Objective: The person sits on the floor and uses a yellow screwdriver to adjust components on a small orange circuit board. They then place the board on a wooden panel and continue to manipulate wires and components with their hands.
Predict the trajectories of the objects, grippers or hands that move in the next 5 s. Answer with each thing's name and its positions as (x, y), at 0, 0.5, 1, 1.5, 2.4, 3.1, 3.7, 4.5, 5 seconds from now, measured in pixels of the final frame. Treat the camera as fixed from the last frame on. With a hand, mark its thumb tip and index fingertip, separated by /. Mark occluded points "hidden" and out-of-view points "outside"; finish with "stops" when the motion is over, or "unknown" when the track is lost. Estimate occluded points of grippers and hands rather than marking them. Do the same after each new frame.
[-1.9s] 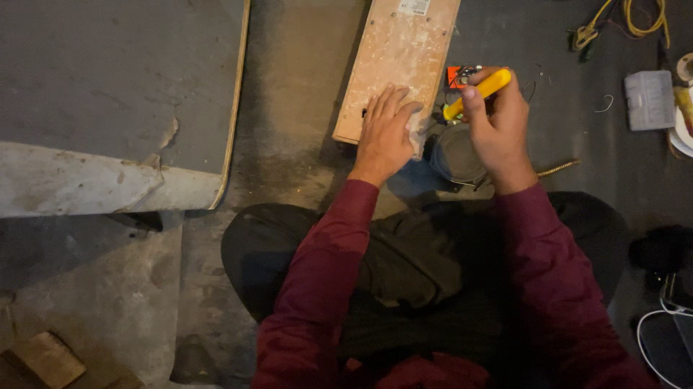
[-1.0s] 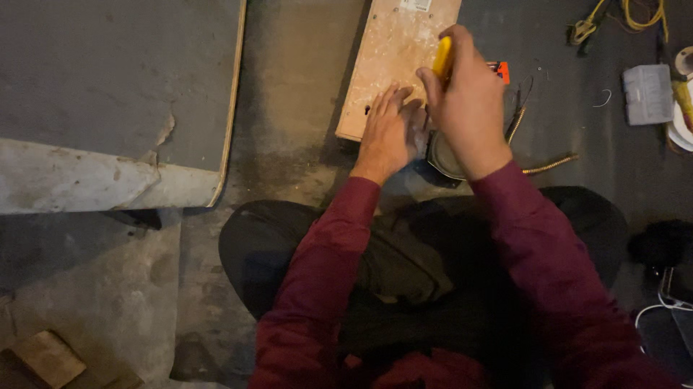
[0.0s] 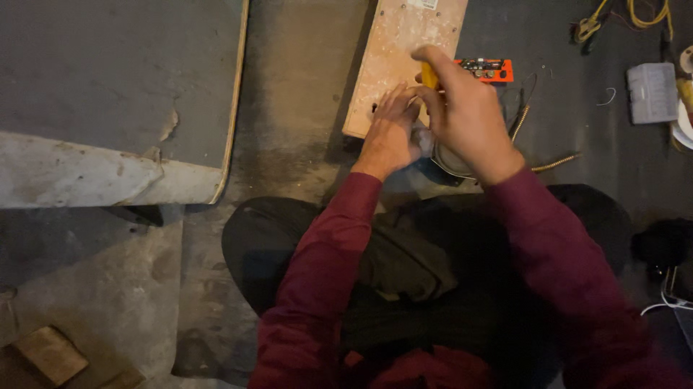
yellow-handled screwdriver: (429, 78) (441, 97) (458, 91) (464, 96) (457, 84) (442, 92) (435, 94) (458, 107) (491, 93)
right hand: (420, 89)/(421, 53) (433, 103)/(434, 87) (443, 96)/(450, 79) (454, 99)/(482, 55) (463, 58)/(467, 36) (445, 72)/(464, 29) (438, 81)/(440, 56) (468, 91)/(472, 68) (506, 81)/(551, 55)

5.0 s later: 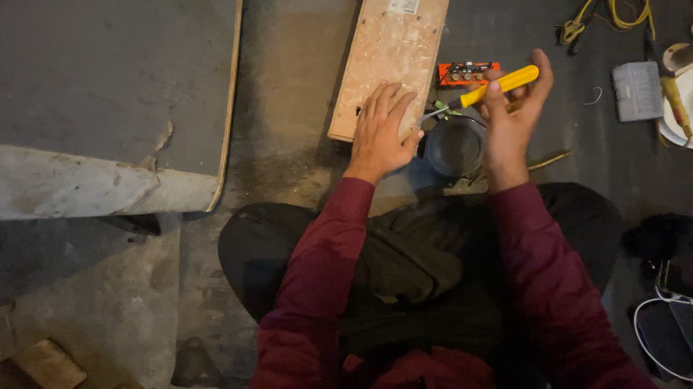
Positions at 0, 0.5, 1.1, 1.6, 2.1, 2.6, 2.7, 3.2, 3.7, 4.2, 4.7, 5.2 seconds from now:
yellow-handled screwdriver: (480, 94) (456, 102) (455, 100) (439, 93) (439, 85) (430, 86) (437, 90) (452, 98) (445, 97) (443, 98) (443, 97) (446, 106)
right hand: (494, 83)/(536, 56) (452, 101)/(487, 64) (450, 99)/(483, 63) (419, 89)/(440, 59) (420, 82)/(447, 51) (418, 96)/(429, 61) (417, 91)/(444, 62) (446, 84)/(466, 76) (431, 89)/(457, 73) (428, 92)/(454, 79) (427, 94)/(451, 77) (437, 108)/(451, 88)

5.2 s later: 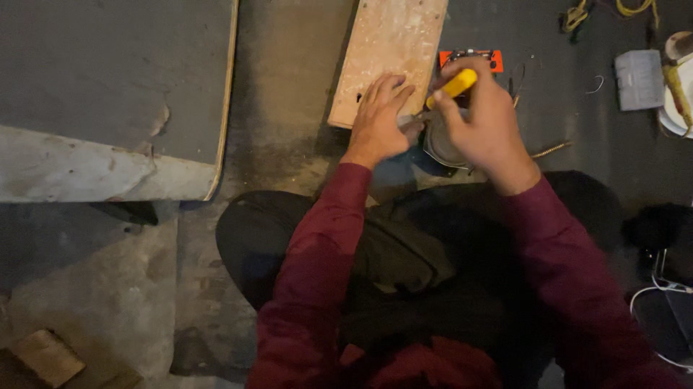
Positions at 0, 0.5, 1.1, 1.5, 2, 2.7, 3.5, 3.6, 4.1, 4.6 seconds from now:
yellow-handled screwdriver: (447, 92) (522, 96) (550, 81) (511, 88) (517, 64) (501, 72) (479, 69) stops
small red-handled screwdriver: hidden hidden hidden hidden hidden hidden (457, 107) (457, 107) (456, 105) (478, 69)
round speaker driver: (448, 142) (448, 142) (448, 142) (455, 137) (452, 155) (455, 161) stops
green-handled screwdriver: hidden (444, 98) (444, 98) (444, 98) (444, 98) (459, 99) (465, 89) stops
left hand: (414, 127)/(413, 89) (429, 132)/(440, 107) (443, 171)/(451, 146) (443, 173)/(451, 159) (435, 184)/(443, 176) (444, 159)/(453, 127) (445, 156)/(454, 126) (446, 156)/(454, 126) (447, 145)/(449, 122) (428, 116)/(441, 101)
right hand: (438, 93)/(453, 73) (518, 80)/(521, 78) (481, 82)/(491, 80) (453, 123)/(477, 113) (463, 104)/(472, 91) (466, 119)/(472, 113) (450, 125)/(464, 118) (452, 125)/(466, 118) (456, 116)/(470, 111) (473, 79)/(477, 63)

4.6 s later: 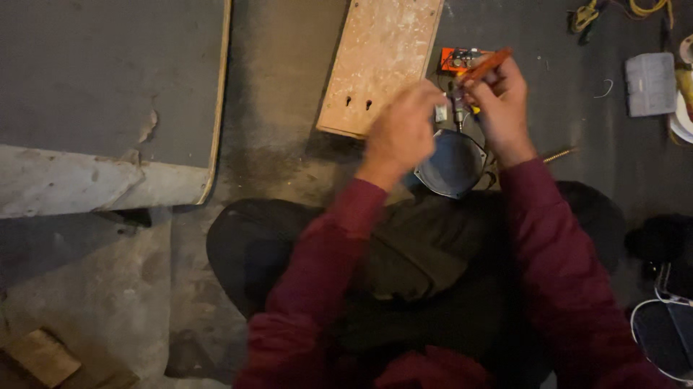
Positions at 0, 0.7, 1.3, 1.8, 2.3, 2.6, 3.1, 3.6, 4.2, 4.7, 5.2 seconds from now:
small red-handled screwdriver: (479, 70) (445, 83) (430, 94) (428, 98) (423, 99) (415, 102) stops
left hand: (424, 120)/(438, 104) (414, 135)/(399, 78) (413, 136)/(400, 80) (414, 136)/(401, 80) (409, 118)/(413, 109) (401, 121)/(415, 107) (402, 117)/(414, 109) (399, 120)/(410, 108) (409, 120)/(410, 113) (378, 97)/(374, 66) (393, 105)/(388, 74)
right hand: (472, 80)/(477, 63) (436, 87)/(441, 81) (410, 101)/(429, 92) (416, 106)/(424, 99) (413, 108)/(430, 70) (424, 96)/(428, 88) (430, 101)/(426, 78) (426, 96)/(419, 85) (420, 100)/(420, 86) (424, 92)/(424, 74) (426, 102)/(421, 72)

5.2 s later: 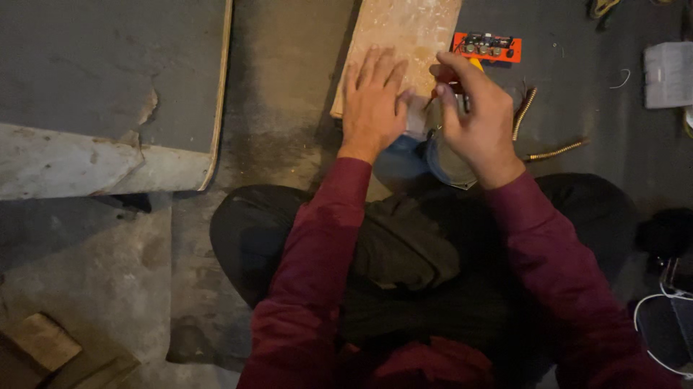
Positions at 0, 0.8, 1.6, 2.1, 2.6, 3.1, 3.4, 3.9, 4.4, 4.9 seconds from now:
left hand: (407, 95)/(403, 62) (414, 143)/(421, 83) stops
right hand: (445, 89)/(443, 57) (456, 75)/(457, 51) (443, 79)/(444, 58) (456, 79)/(451, 51) (448, 86)/(455, 64) (457, 74)/(456, 58) (457, 74)/(459, 55) (454, 79)/(455, 57) (446, 84)/(449, 61) (466, 83)/(464, 54)

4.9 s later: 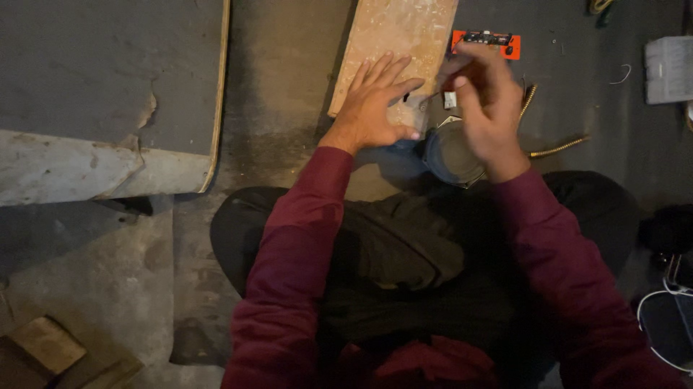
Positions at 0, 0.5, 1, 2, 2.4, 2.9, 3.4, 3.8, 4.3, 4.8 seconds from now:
small red-handled screwdriver: (445, 83) hidden hidden (492, 77) (461, 74) (428, 85) (405, 67) (382, 61) (379, 57) (373, 69)
wooden speaker box: (395, 49) (395, 49) (395, 49) (395, 49) (392, 48) (419, 50) stops
left hand: (416, 142)/(423, 81) (417, 142)/(423, 81) (418, 141)/(422, 81) (417, 138)/(426, 85) (379, 78)/(350, 35) (366, 109)/(369, 49) (361, 113)/(363, 44) (369, 111)/(363, 43) (369, 107)/(364, 41) (366, 114)/(362, 46)
right hand: (462, 81)/(459, 52) (420, 111)/(426, 106) (456, 88)/(464, 78) (542, 50)/(494, 58) (451, 76)/(448, 69) (422, 95)/(426, 68) (406, 76)/(423, 31) (382, 72)/(385, 30) (379, 66)/(381, 24) (379, 57)/(374, 34)

